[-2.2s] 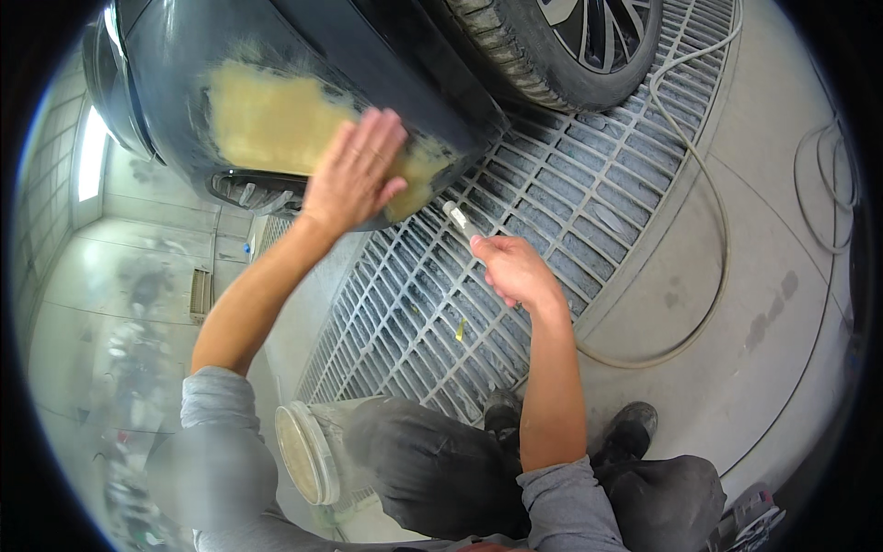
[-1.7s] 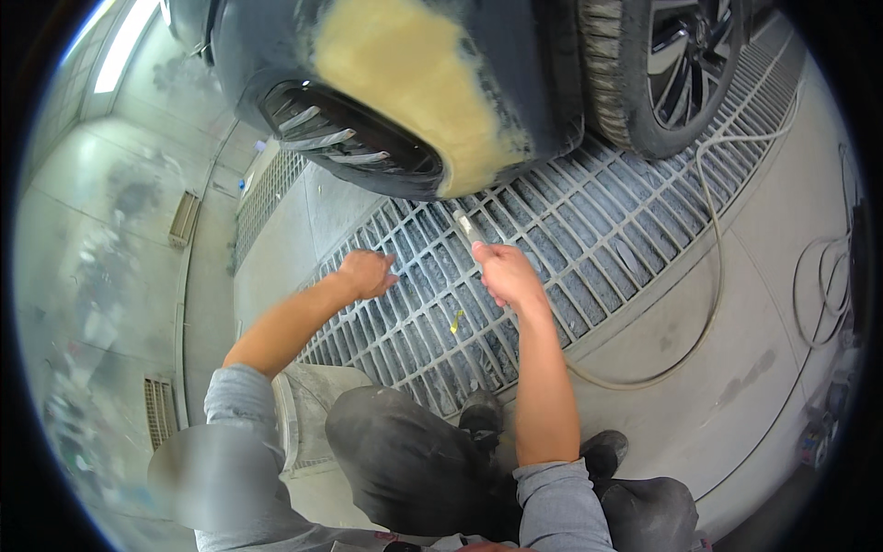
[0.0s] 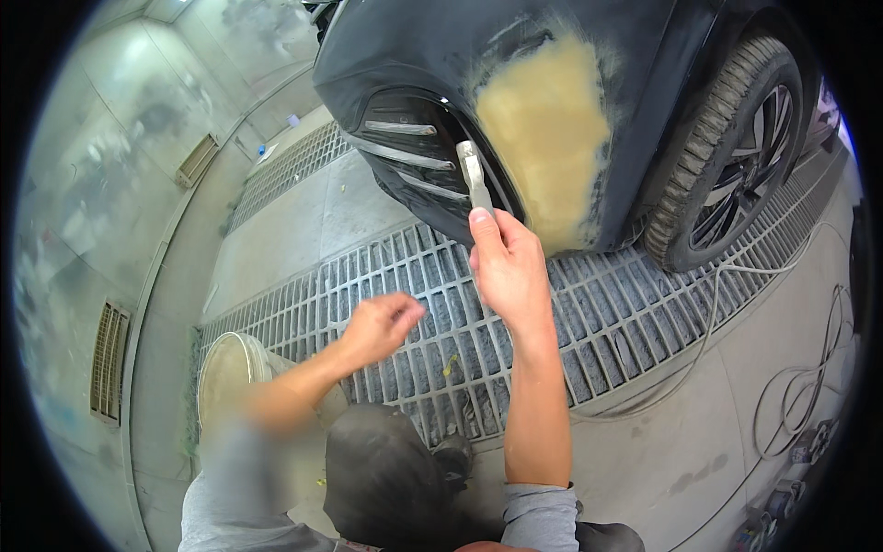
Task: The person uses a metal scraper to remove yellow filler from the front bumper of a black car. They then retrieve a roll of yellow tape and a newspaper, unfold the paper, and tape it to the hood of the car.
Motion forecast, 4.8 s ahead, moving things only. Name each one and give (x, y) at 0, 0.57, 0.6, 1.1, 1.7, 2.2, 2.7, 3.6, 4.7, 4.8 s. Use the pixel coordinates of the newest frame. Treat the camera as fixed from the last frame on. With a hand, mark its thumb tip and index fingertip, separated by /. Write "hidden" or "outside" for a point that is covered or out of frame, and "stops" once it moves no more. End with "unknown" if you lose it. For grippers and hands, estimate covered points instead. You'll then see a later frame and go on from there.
metal air blow gun: (476, 184) (515, 212) (514, 214) (480, 210) (61, 159) hidden (186, 33) (340, 49) outside outside
long beige air hose: (676, 386) (695, 415) (698, 413) (778, 319) hidden (73, 142) (125, 114) (279, 83) (362, 17) (363, 15)
left hand: (420, 305)/(413, 305) (425, 115)/(439, 133) (417, 126)/(435, 150) (444, 516)/(479, 498) (60, 411)/(84, 424) (74, 318)/(80, 340) (86, 195)/(87, 209) (259, 94)/(258, 99) (350, 35)/(351, 42) (356, 33)/(356, 40)
right hand: (477, 215)/(471, 236) (522, 238)/(499, 255) (519, 241)/(497, 256) (546, 193)/(455, 238) (68, 140)/(57, 173) unknown

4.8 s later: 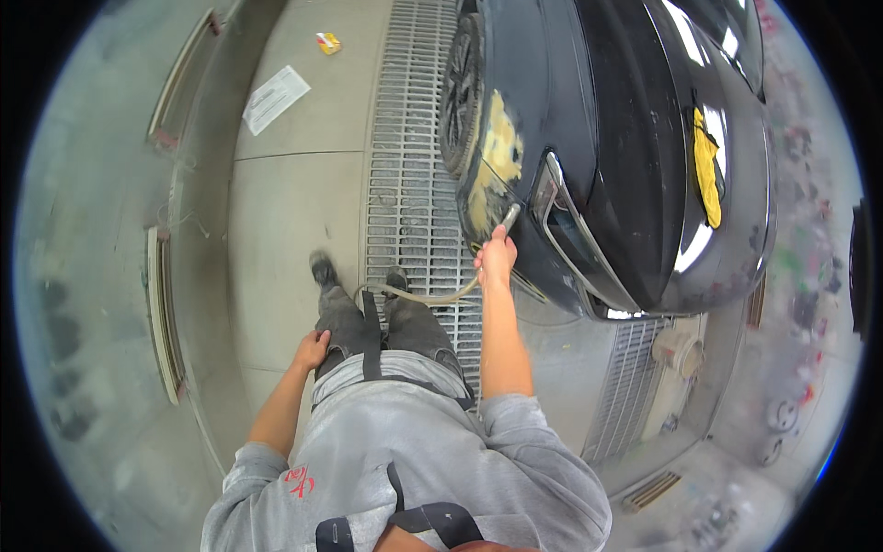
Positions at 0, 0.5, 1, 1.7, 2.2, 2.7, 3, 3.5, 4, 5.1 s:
metal air blow gun: (506, 225) (476, 188) (456, 224) (445, 227) (464, 163) (459, 189) (460, 166) (506, 228) (483, 207) (464, 161)
long beige air hose: (430, 299) (404, 278) (380, 283) (378, 270) (383, 202) (376, 209) (375, 207) (389, 253) (389, 270) (392, 215)
left hand: (327, 332)/(321, 335) (305, 272)/(298, 273) (314, 287)/(294, 273) (307, 301)/(285, 282) (309, 295)/(287, 275) (303, 287)/(285, 267) (303, 282)/(286, 265) (297, 261)/(283, 256) (469, 197)/(457, 197) (463, 154)/(468, 149)
right hand: (500, 225)/(490, 236) (473, 190)/(463, 204) (452, 224)/(440, 237) (443, 223)/(430, 230) (455, 166)/(444, 171) (460, 184)/(450, 189) (453, 169)/(441, 175) (501, 227)/(487, 231) (476, 208)/(462, 218) (457, 163)/(443, 173)

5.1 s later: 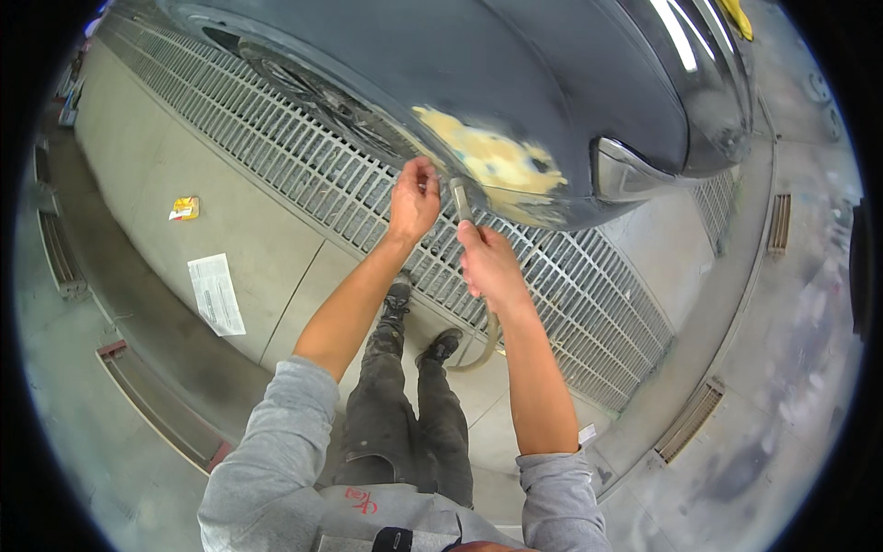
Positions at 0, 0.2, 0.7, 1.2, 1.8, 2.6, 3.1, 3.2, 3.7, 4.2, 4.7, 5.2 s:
metal air blow gun: (462, 207) (496, 229) (508, 213) (505, 217) (557, 230) (546, 256) (564, 220) (572, 218) (551, 266) (498, 248) (470, 252) (468, 247)
long beige air hose: (481, 360) (490, 374) (524, 385) (539, 390) (540, 388) (553, 392) (541, 401) (530, 405) (507, 407) (449, 386) (415, 355) (411, 353)
left hand: (434, 179)/(427, 165) (454, 198)/(434, 167) (448, 124)/(388, 117) (466, 134)/(406, 126) (526, 131)/(504, 73) (528, 212)/(571, 194) (465, 161)/(514, 156) (459, 164)/(512, 158) (577, 207)/(614, 189) (487, 192)/(526, 201) (432, 176)/(458, 186) (457, 186)/(484, 196)
right hand: (461, 223)/(458, 245) (493, 240)/(484, 259) (514, 238)/(508, 264) (510, 243)/(508, 270) (554, 246)/(540, 261) (546, 273)/(518, 280) (567, 235)/(535, 243) (569, 230)/(540, 237) (546, 283)/(517, 280) (493, 261)/(470, 261) (469, 261)/(446, 257) (467, 258)/(445, 254)

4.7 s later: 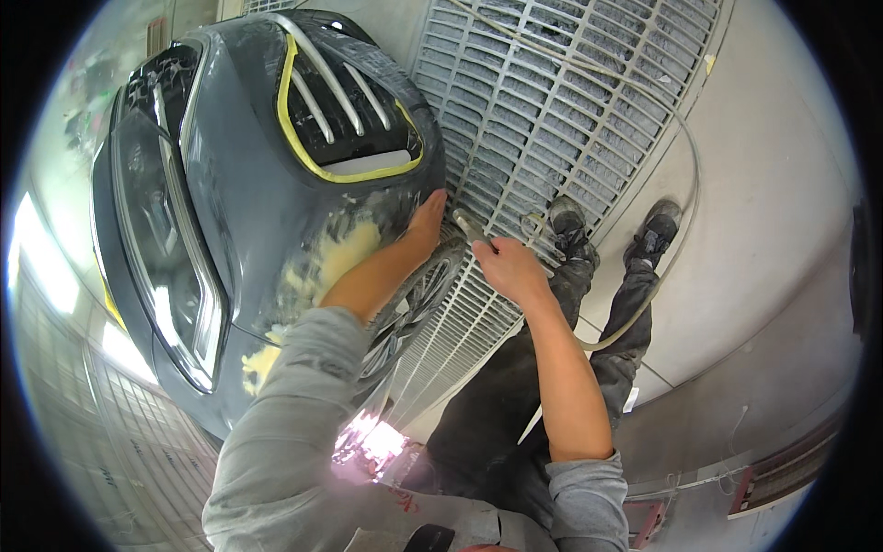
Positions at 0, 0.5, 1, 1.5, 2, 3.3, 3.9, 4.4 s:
metal air blow gun: (472, 230) (470, 227) (463, 262) (484, 274) (423, 264) (352, 368) (287, 422) (324, 385)
long beige air hose: (629, 324) (627, 324) (627, 349) (624, 359) (621, 358) (583, 527) outside outside
left hand: (429, 242)/(440, 201) (431, 214)/(438, 170) (396, 285)/(413, 243) (414, 277)/(428, 237) (356, 260)/(345, 205) (345, 311)/(324, 267) (315, 412)/(282, 398) (464, 402)/(469, 399)
right hand: (476, 242)/(488, 258) (478, 238)/(489, 253) (470, 269)/(483, 280) (484, 283)/(494, 296) (431, 278)/(450, 294) (356, 392)/(395, 382) (285, 444)/(327, 423) (324, 412)/(367, 387)

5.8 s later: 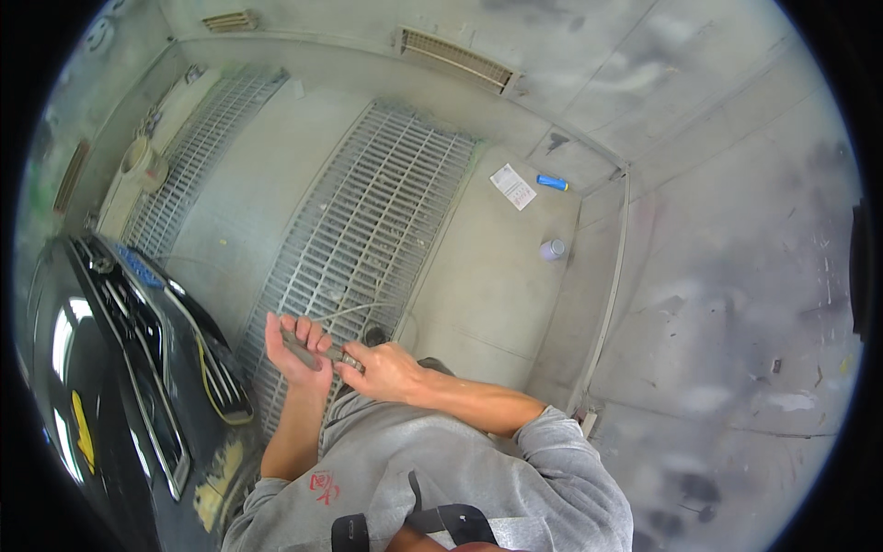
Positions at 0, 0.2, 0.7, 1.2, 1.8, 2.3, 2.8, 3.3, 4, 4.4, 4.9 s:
metal air blow gun: (304, 351) (340, 280) hidden hidden hidden hidden hidden hidden hidden hidden hidden
long beige air hose: (370, 306) (429, 244) (535, 230) (476, 270) (375, 434) hidden hidden hidden hidden hidden hidden
left hand: (269, 314)/(289, 330) (320, 236)/(332, 255) (498, 181)/(486, 190) (420, 302)/(414, 315) (431, 480)/(416, 470) (409, 535)/(416, 532) (431, 493)/(443, 471) outside outside outside outside
right hand: (342, 367)/(349, 353) (371, 304)/(376, 298) (517, 207)/(509, 222) (518, 207)/(518, 215) (385, 316)/(390, 309) (371, 391)/(368, 381) (321, 468)/(322, 459) (323, 537)/(323, 527) outside outside outside

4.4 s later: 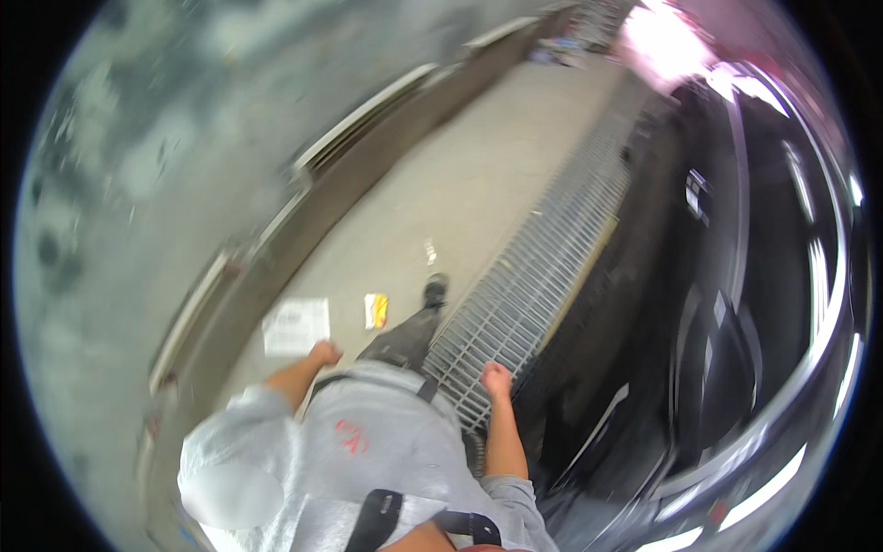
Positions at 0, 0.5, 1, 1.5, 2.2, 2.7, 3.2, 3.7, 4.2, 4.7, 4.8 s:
thin yellow tape roll: hidden hidden hidden hidden hidden outside outside outside outside (639, 5) (639, 5)
left hand: (343, 354)/(330, 358) (409, 324)/(408, 330) (468, 235)/(460, 244) (538, 87)/(532, 91) (631, 35)/(627, 35) (579, 57)/(580, 59) (619, 1)/(617, 2) outside outside (635, 4)/(632, 4) (635, 5)/(633, 5)
right hand: (487, 362)/(483, 367) (543, 301)/(541, 310) (576, 186)/(575, 193) (605, 157)/(604, 164) (628, 121)/(630, 125) (644, 92)/(645, 94) (641, 73)/(641, 76) (653, 53)/(653, 54) (645, 30)/(644, 31) (640, 6)/(635, 5) (642, 8)/(638, 6)

